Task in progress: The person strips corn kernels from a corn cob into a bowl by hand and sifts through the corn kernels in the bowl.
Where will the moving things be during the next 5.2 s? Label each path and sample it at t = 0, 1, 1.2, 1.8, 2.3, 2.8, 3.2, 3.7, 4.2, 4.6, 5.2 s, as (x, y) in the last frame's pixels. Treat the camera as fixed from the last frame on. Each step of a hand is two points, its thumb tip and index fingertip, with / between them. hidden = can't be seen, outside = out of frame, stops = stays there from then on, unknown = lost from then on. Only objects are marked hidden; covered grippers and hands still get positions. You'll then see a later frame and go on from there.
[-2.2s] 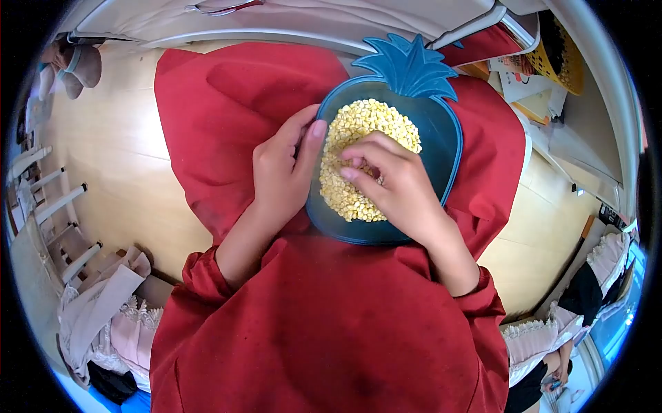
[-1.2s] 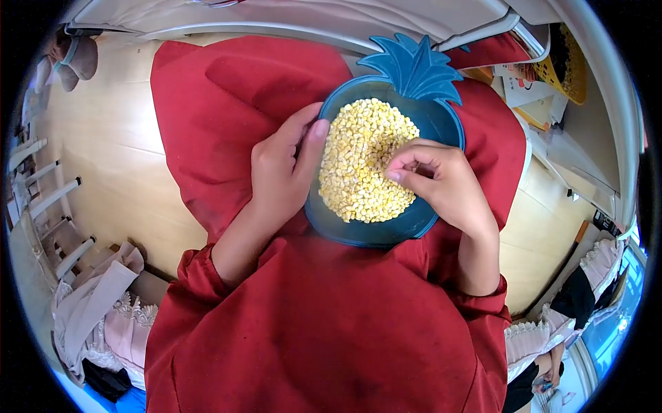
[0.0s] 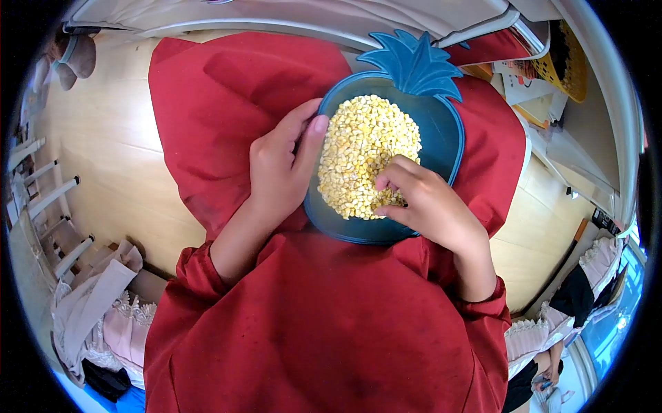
pile of yellow corn kernels: (364, 155) (365, 155) (367, 154) (376, 157) (376, 154) (365, 161) (357, 168) (369, 164) (368, 161) (361, 157) (366, 157)
right hand: (383, 209)/(385, 188) (392, 182)/(387, 179) (404, 174)/(398, 172) unknown

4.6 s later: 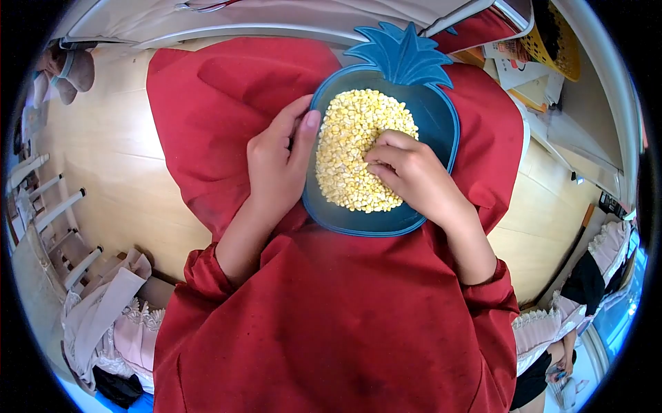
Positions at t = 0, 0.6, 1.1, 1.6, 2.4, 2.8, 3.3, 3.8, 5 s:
pile of yellow corn kernels: (358, 150) (362, 148) (370, 148) (371, 144) (370, 146) (364, 141) (363, 140) (366, 146) (360, 134)
right hand: (375, 170)/(371, 162) (399, 140)/(393, 139) unknown

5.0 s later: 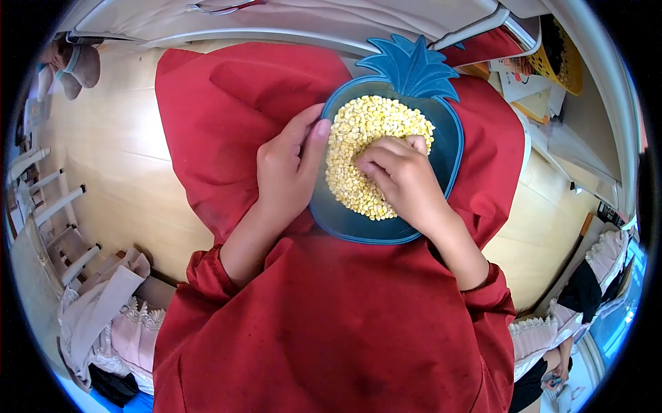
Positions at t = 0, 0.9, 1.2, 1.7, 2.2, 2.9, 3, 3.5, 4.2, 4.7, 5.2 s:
pile of yellow corn kernels: (367, 145) (379, 153) (383, 154) (385, 151) (383, 152) (379, 147) (381, 147) (373, 153) (376, 159) (371, 159) (367, 153)
right hand: (366, 168)/(367, 167) (457, 143)/(457, 126) unknown

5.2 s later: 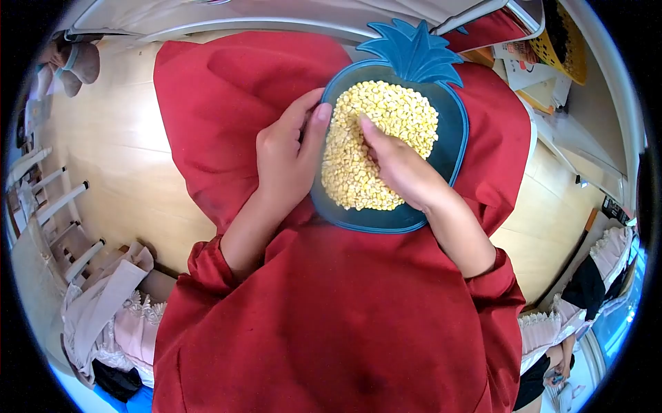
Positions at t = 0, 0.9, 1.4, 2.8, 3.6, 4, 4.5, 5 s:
pile of yellow corn kernels: (370, 139) (376, 143) (371, 138) (386, 139) (386, 136) (378, 143) (379, 141) (372, 139)
right hand: (363, 110)/(340, 122) (434, 132)/(417, 126) (382, 160)/(380, 152) unknown

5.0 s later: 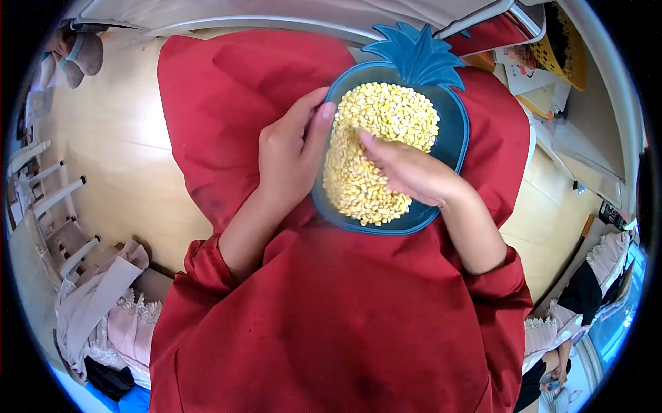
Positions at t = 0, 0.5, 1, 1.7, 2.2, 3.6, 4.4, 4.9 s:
right hand: (365, 125)/(349, 152) (450, 125)/(407, 126) (397, 166)/(386, 173) (391, 212)/(369, 202) (377, 206)/(352, 195) (365, 199)/(363, 195) (357, 191)/(354, 188) (361, 186)/(357, 183)

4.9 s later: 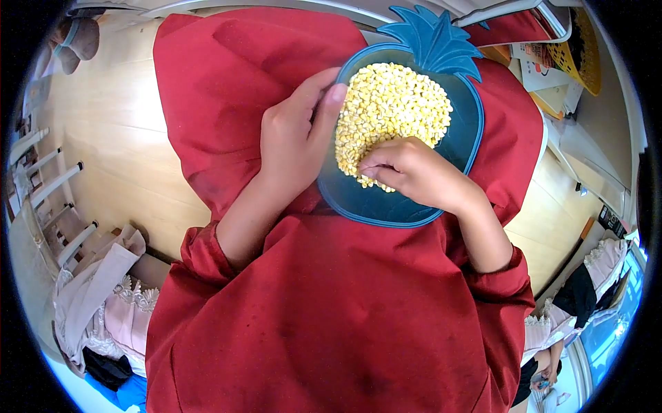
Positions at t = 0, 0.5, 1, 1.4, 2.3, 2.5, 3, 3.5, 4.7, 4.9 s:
pile of yellow corn kernels: (391, 117) (391, 117) (391, 116) (390, 117) (391, 120) (390, 118) (390, 116) (389, 119) (392, 120) (401, 127)
right hand: (369, 174)/(364, 171) (372, 176)/(365, 173) (364, 179)/(360, 172) (381, 167)/(384, 171) (388, 165)/(389, 163) (375, 173)/(374, 170) (373, 178)/(368, 171) (379, 160)/(382, 160) (435, 155)/(425, 155) unknown

